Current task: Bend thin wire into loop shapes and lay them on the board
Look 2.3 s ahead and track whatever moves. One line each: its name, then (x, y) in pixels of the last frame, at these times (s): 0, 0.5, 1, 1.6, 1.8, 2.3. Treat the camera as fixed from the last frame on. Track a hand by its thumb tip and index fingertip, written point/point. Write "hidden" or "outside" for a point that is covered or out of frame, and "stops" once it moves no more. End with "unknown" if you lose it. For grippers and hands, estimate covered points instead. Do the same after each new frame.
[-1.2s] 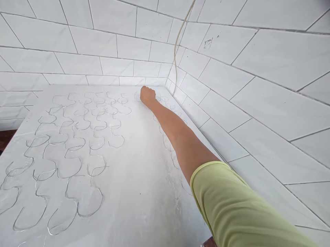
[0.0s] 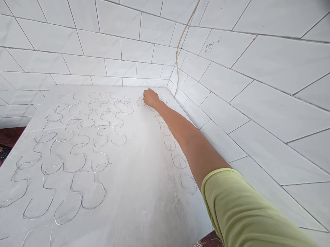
thin wire loop: (141, 102) (139, 100) (137, 163) outside outside outside
right hand: (146, 98)/(145, 100) (144, 99)/(142, 101) (151, 156)/(148, 164) unknown

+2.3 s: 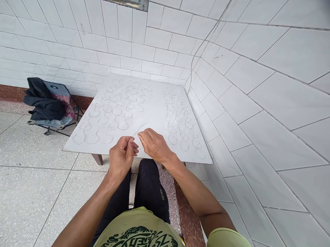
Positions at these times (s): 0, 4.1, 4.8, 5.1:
thin wire loop: (137, 132) hidden (162, 94) (162, 94)
thin wire loop: hidden (142, 108) (128, 159) (130, 168)
left hand: (134, 140)/(135, 142) (107, 164)/(107, 158) (122, 161)/(126, 158) (125, 163)/(128, 162)
right hand: (141, 137)/(141, 142) (146, 107)/(145, 110) (134, 159)/(133, 160) (134, 166)/(133, 167)

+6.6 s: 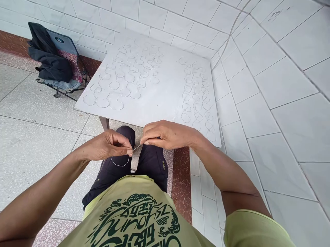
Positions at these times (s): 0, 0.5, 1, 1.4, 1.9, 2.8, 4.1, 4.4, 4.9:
thin wire loop: (126, 156) (137, 159) (138, 140) (133, 137) (132, 137) (142, 145) (142, 151) stops
left hand: (134, 153)/(133, 158) (139, 159)/(139, 163) (137, 142)/(141, 148) (139, 146)/(125, 123) (134, 148)/(138, 142) (140, 152)/(146, 147) (139, 145)/(141, 148) (135, 143)/(138, 144) (136, 145)/(140, 147)
right hand: (148, 143)/(144, 149) (151, 133)/(148, 133) (142, 138)/(139, 140) (140, 126)/(139, 131) (140, 129)/(137, 135) (146, 132)/(142, 138) (148, 145)/(141, 147) (156, 140)/(148, 132) (149, 142)/(140, 144)

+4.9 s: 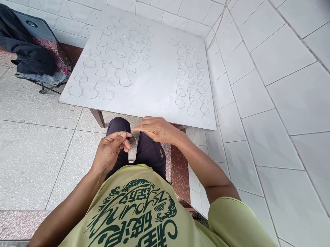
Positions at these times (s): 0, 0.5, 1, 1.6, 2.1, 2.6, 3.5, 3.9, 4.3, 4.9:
thin wire loop: (133, 140) (127, 137) (128, 135) (129, 136) (130, 136) (130, 130) (138, 121) (137, 127) (140, 129) (140, 132)
left hand: (127, 134)/(132, 136) (121, 132)/(126, 131) (124, 132)/(127, 130) (125, 134)/(128, 128) (127, 136)/(129, 130) (127, 128)/(126, 124) (132, 122)/(135, 121) (132, 124)/(136, 124) (135, 125)/(137, 126) (133, 130)/(136, 131)
right hand: (141, 130)/(133, 133) (147, 117)/(143, 120) (135, 128)/(135, 136) (134, 129)/(139, 139) (134, 130)/(140, 138) (138, 128)/(141, 136) (143, 118)/(144, 127) (141, 126)/(146, 134) (142, 126)/(147, 135) (143, 127)/(149, 136)

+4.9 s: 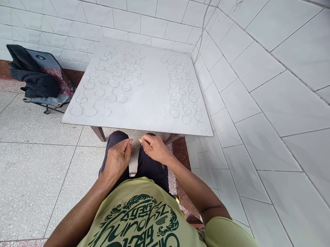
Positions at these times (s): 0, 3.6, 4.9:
thin wire loop: (136, 146) (162, 66) (162, 66)
thin wire loop: hidden (148, 72) (143, 121)
left hand: (131, 144)/(134, 144) (119, 146)/(121, 145) (117, 146)/(118, 146)
right hand: (140, 140)/(147, 148) (149, 76)/(147, 71) (144, 133)/(139, 131)

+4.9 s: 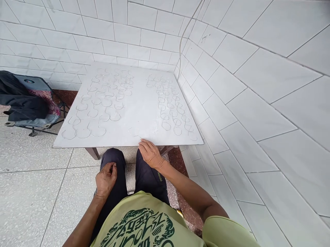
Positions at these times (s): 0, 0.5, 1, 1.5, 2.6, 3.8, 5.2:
thin wire loop: (138, 137) (130, 151) (126, 162) (121, 168) (120, 173) (119, 176) (116, 176)
left hand: (114, 165)/(115, 165) (126, 153)/(127, 148) (123, 153)/(125, 152) (123, 160)/(126, 162) (128, 177)/(129, 183) (125, 187)/(128, 191) (124, 185)/(127, 189)
right hand: (141, 149)/(136, 147) (140, 146)/(140, 149) (134, 157)/(136, 158) (133, 167)/(130, 162) (133, 166)/(129, 168) (135, 171)/(141, 176) (129, 164)/(128, 173)

